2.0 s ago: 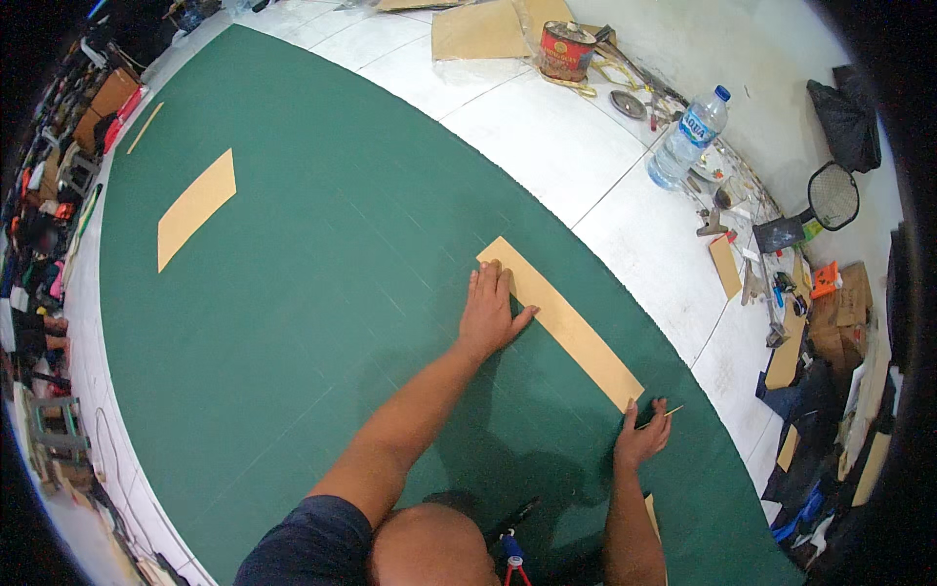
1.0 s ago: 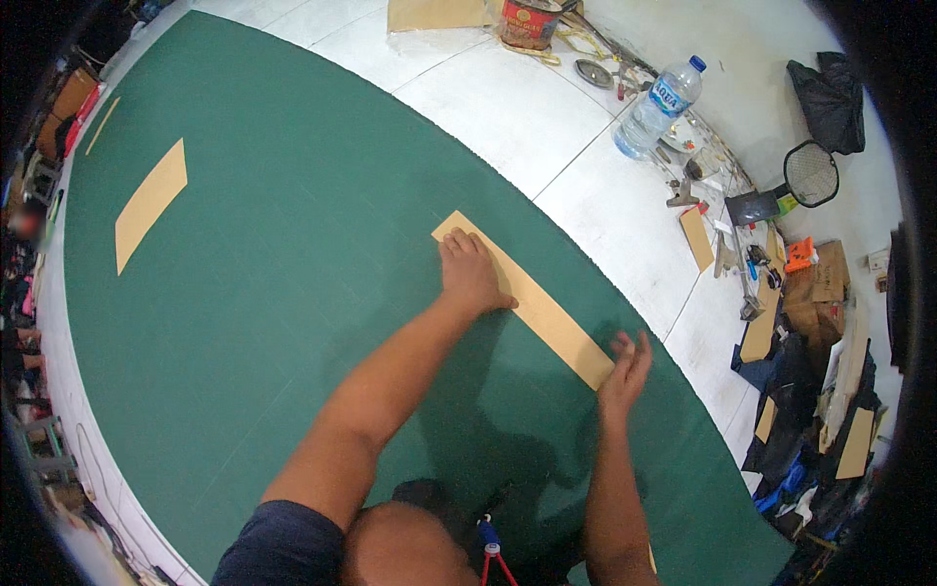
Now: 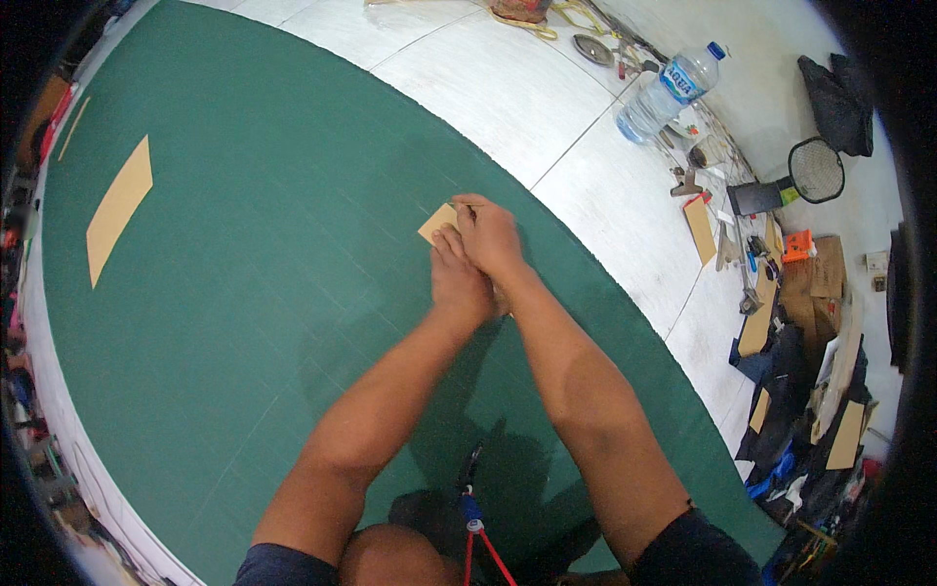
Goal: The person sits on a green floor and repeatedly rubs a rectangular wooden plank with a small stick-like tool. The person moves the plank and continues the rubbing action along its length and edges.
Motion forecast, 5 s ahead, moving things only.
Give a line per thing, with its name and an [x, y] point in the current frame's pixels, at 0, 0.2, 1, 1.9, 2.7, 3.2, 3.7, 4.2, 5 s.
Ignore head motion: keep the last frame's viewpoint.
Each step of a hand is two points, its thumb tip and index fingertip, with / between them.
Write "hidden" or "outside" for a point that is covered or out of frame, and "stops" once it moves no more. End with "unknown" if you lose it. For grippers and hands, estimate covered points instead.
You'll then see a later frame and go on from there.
long rectangular tan plank: [504, 297] [511, 297] [510, 289] [513, 301] [504, 288] [531, 254] [499, 269] [550, 267] [546, 271]
thin wooden stick tool: [471, 207] [505, 245] [594, 344] [618, 371] [556, 410] [564, 412] [540, 420] [636, 365] [638, 366]
left hand: [497, 291]/[466, 224] [500, 301]/[461, 228] [497, 305]/[465, 223] [485, 299]/[456, 219] [471, 277]/[446, 209] [457, 280]/[451, 241] [499, 339]/[502, 300] [555, 327]/[564, 307] [555, 334]/[570, 316]
right hand: [462, 207]/[460, 202] [496, 238]/[493, 233] [586, 332]/[582, 327] [616, 365]/[613, 361] [541, 415]/[551, 403] [548, 417]/[558, 405] [525, 422]/[533, 414] [615, 359]/[631, 356] [613, 352]/[637, 353]

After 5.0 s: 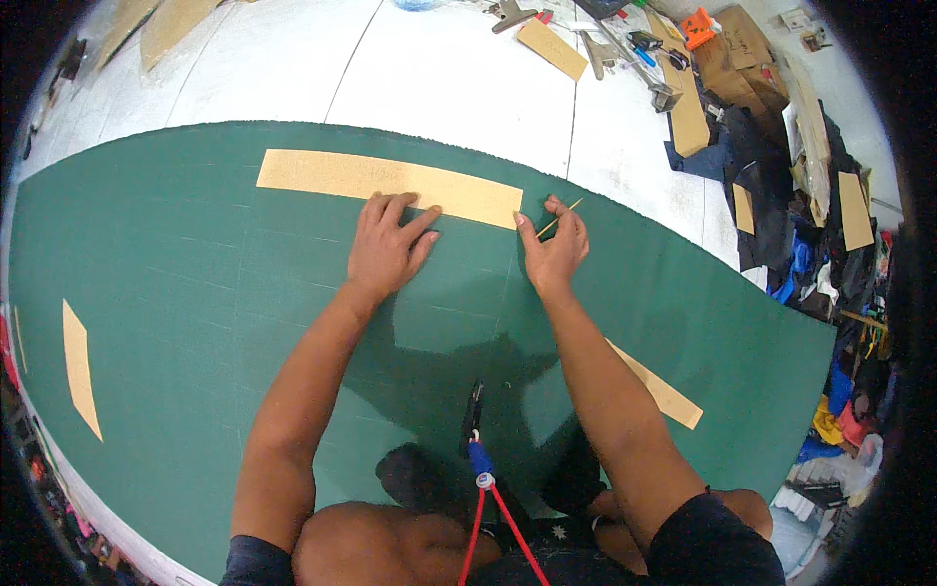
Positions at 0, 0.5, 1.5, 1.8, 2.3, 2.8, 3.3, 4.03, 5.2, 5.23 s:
thin wooden stick tool: [558, 220] [558, 218] [565, 221] [564, 221] [560, 220] [561, 221] [389, 122] [302, 128] [400, 157] [407, 160]
right hand: [519, 219]/[549, 207] [521, 223]/[548, 208] [529, 222]/[556, 208] [528, 222]/[555, 207] [524, 223]/[550, 208] [526, 222]/[557, 202] [377, 123]/[376, 125] [287, 137]/[291, 132] [380, 155]/[384, 154] [395, 159]/[399, 157]

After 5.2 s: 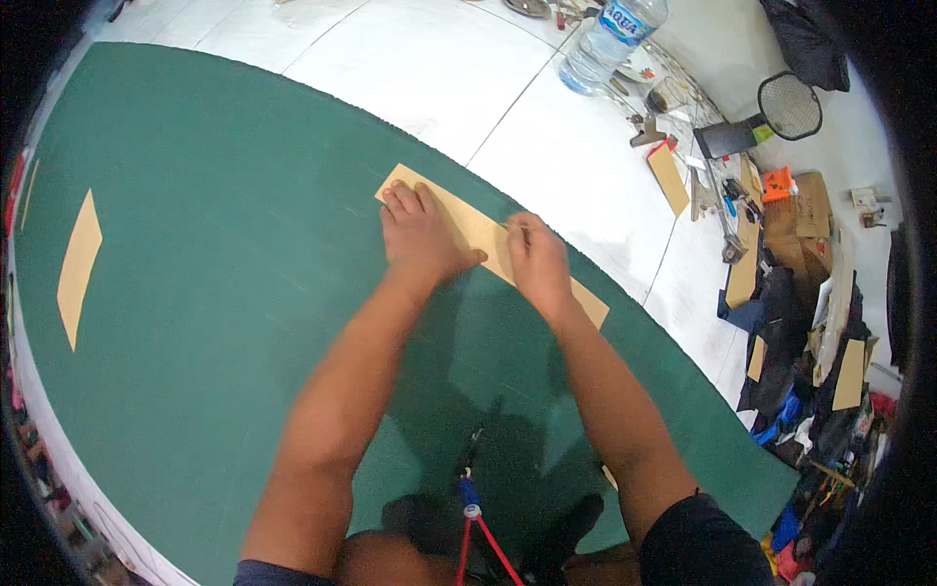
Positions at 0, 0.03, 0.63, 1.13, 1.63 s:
thin wooden stick tool: [520, 229] [525, 235] [605, 291] [626, 302] [621, 309]
right hand: [505, 220]/[504, 217] [517, 230]/[516, 227] [597, 287]/[595, 286] [616, 297]/[612, 295] [618, 304]/[616, 301]

